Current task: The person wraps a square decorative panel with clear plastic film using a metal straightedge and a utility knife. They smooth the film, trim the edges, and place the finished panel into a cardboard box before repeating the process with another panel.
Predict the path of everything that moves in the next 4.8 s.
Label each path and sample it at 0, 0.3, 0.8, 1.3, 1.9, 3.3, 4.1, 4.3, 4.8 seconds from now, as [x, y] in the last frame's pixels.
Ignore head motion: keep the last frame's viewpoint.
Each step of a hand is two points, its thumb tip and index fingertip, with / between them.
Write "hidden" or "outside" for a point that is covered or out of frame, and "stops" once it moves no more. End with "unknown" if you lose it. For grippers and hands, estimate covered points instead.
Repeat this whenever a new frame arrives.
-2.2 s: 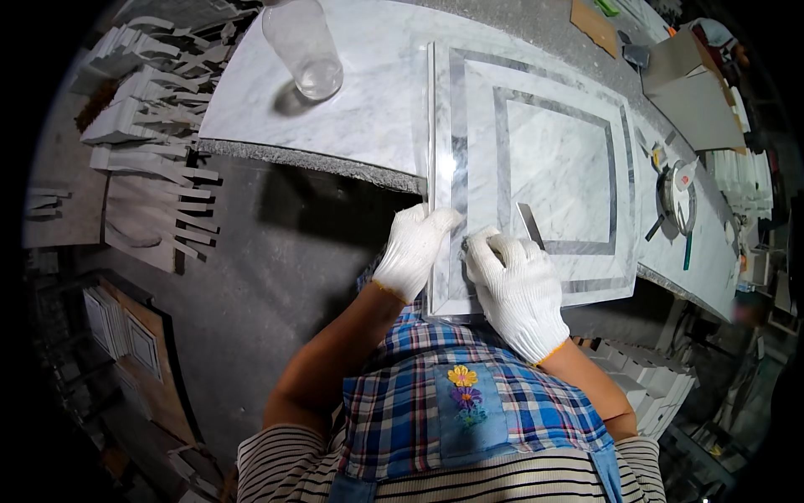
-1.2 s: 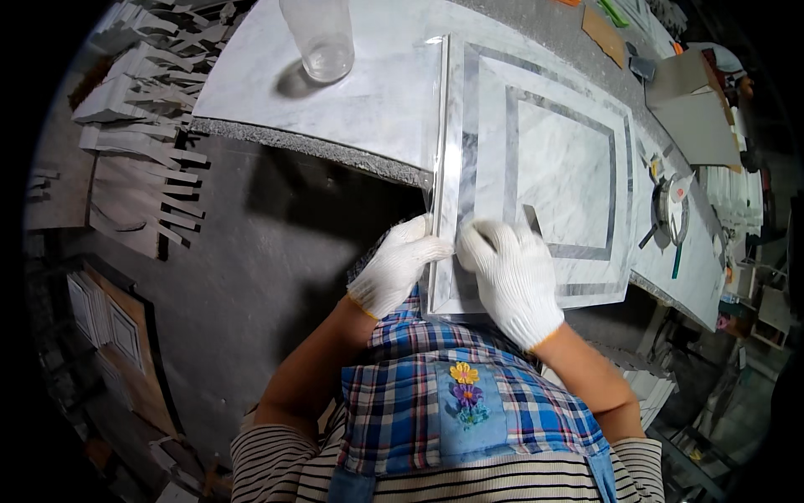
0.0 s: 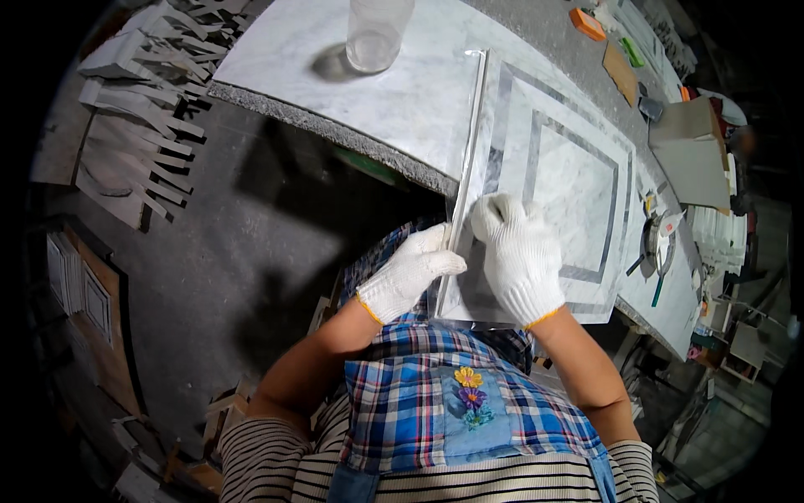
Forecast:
white rag: [482, 214] [481, 199] [480, 193] [499, 102] [492, 90] [619, 293] [482, 321] [613, 289] [643, 273]
left hand: [458, 264]/[476, 239] [458, 268]/[473, 249] [460, 276]/[476, 249] [460, 271]/[476, 244] [460, 271]/[474, 242] [415, 225]/[428, 232] [408, 238]/[413, 238] [401, 241]/[408, 240] [409, 246]/[413, 241]
right hand: [493, 245]/[483, 213] [498, 224]/[487, 192] [501, 219]/[485, 187] [514, 116]/[502, 109] [504, 103]/[496, 96] [615, 294]/[627, 278] [484, 339]/[485, 323] [604, 296]/[609, 279] [641, 272]/[646, 268]

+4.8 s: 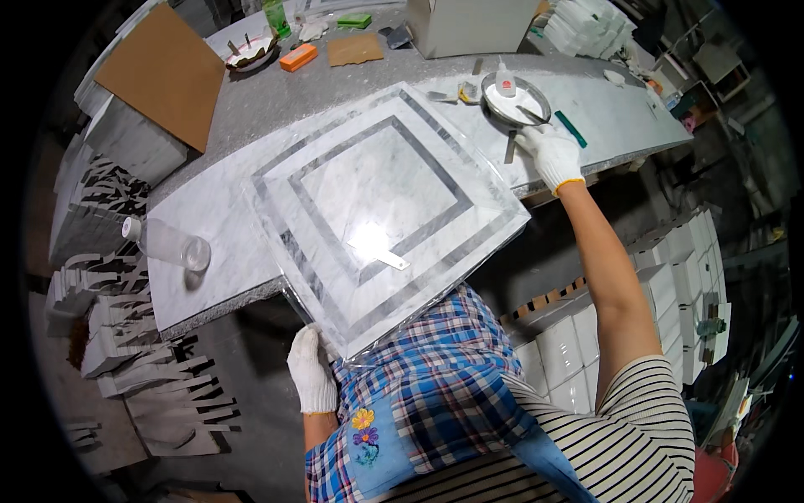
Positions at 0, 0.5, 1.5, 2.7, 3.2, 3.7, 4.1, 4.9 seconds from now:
square marble panel with gray inlay: [377, 197] [375, 191] [377, 195] [377, 197] [381, 194] [380, 195] [372, 206] [369, 217]
white rag: [528, 141] [544, 156] stops
flat metal scraper blade: [387, 257] [386, 255] [391, 314] [528, 109] [532, 116] stops
left hand: [313, 328]/[318, 321] [304, 328]/[320, 322] [326, 326]/[336, 320] [308, 323]/[325, 310] [321, 325]/[333, 322] [321, 325]/[330, 328] [292, 330]/[301, 325] [280, 330]/[290, 330]
right hand: [528, 141]/[529, 133] [403, 262]/[398, 241] [423, 310]/[418, 300] [533, 124]/[533, 107] [516, 189]/[518, 193] [522, 200]/[515, 220] [511, 242]/[509, 256] [503, 291]/[493, 278]

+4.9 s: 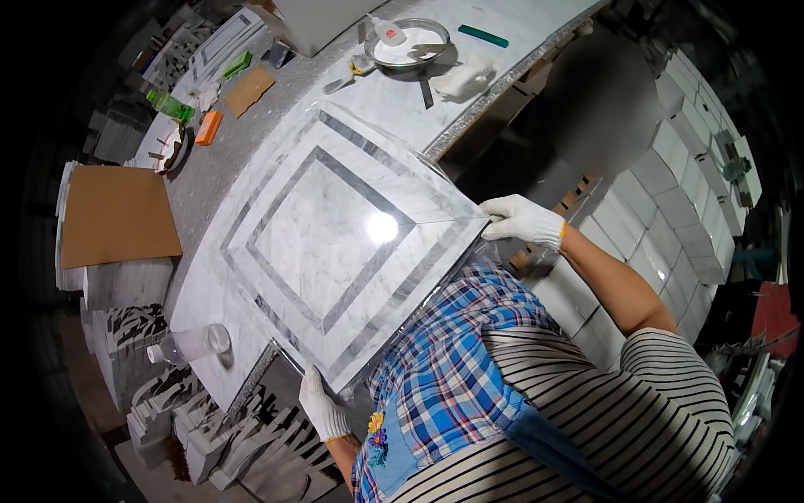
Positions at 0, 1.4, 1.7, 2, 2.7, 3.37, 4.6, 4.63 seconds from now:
square marble panel with gray inlay: [327, 235] [324, 232] [323, 235] [326, 235] [308, 238] [317, 238] [323, 235] [323, 234]
left hand: [309, 367]/[320, 362] [315, 365]/[326, 361] [317, 365]/[329, 359] [319, 360]/[331, 361] [300, 372]/[304, 362] [329, 372]/[305, 360] [361, 386]/[307, 359] [360, 385]/[307, 358]
right hand: [487, 236]/[473, 227] [483, 240]/[466, 212] [487, 236]/[462, 196] [490, 232]/[466, 190] [501, 219]/[467, 175] [502, 224]/[469, 187] [492, 220]/[477, 187] [492, 219]/[478, 186]

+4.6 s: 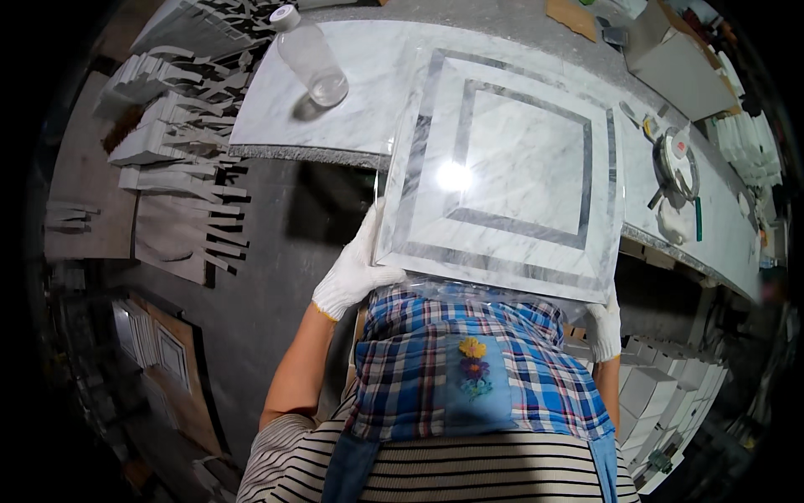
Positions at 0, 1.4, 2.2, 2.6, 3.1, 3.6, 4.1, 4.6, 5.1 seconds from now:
square marble panel with gray inlay: [521, 158] [522, 163] [629, 56] hidden outside outside outside stops
brown and white cardboard sheet: hidden hidden [543, 103] [541, 4] [555, 35] [534, 144] [508, 174] [502, 176] [502, 176]
clear plastic film sheet: hidden hidden [610, 102] outside outside [588, 118] [524, 165] [520, 173] [597, 184]
left hand: [405, 279]/[382, 201] [385, 248]/[394, 219] outside unknown
right hand: [588, 298]/[600, 271] [583, 287]/[596, 269] [743, 188]/[728, 189] unknown

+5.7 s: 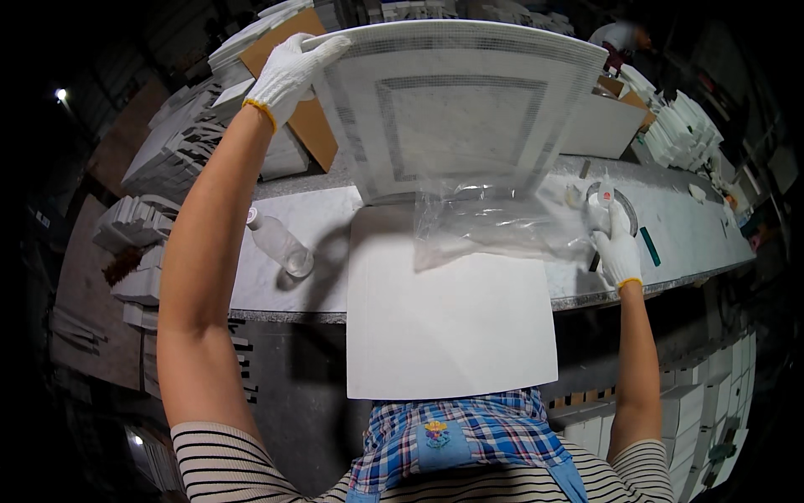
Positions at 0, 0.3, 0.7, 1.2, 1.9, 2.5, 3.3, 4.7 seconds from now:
square marble panel with gray inlay: [459, 121] [459, 122] [460, 122] [457, 122] [335, 92] [459, 125] [461, 112] [464, 56]
brown and white cardboard sheet: [450, 302] [450, 302] [449, 303] [450, 314] [548, 121] [463, 287] [465, 172] [443, 139]
clear plastic film sheet: [500, 224] [472, 280] stops
right hand: [603, 234]/[616, 204] [598, 271]/[602, 240] [539, 387]/[524, 361] [541, 378]/[533, 361] [744, 301]/[740, 284] [626, 313]/[609, 301] [642, 204]/[632, 178] [592, 116]/[578, 95]

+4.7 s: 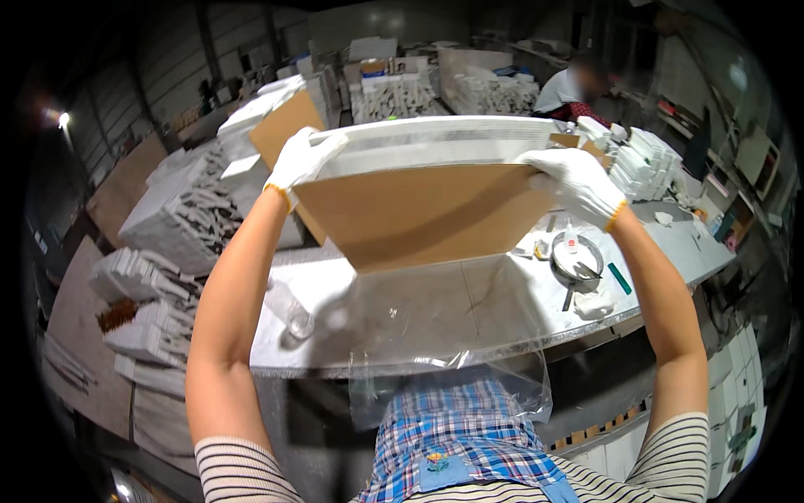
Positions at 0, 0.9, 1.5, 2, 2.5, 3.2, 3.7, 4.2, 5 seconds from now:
square marble panel with gray inlay: [433, 142] [458, 113] [442, 122] [428, 126] [452, 122] hidden hidden hidden [451, 142]
brown and white cardboard sheet: [421, 214] [435, 185] [432, 192] [438, 192] [450, 181] [426, 192] [425, 190] [422, 194] [439, 213]
left hand: [344, 141]/[322, 142] [296, 117]/[325, 130] [310, 126]/[320, 129] [343, 126]/[316, 107] [387, 162]/[369, 139] [402, 149]/[382, 128] [402, 150]/[384, 134] [405, 150]/[385, 134] [402, 180]/[384, 158]
right hand: [533, 179]/[521, 164] [517, 129]/[516, 121] [494, 144]/[498, 107] [476, 150]/[488, 126] [440, 230]/[447, 195] [358, 316]/[366, 286] [359, 290]/[358, 286] [366, 306]/[366, 297] [527, 308]/[523, 300]

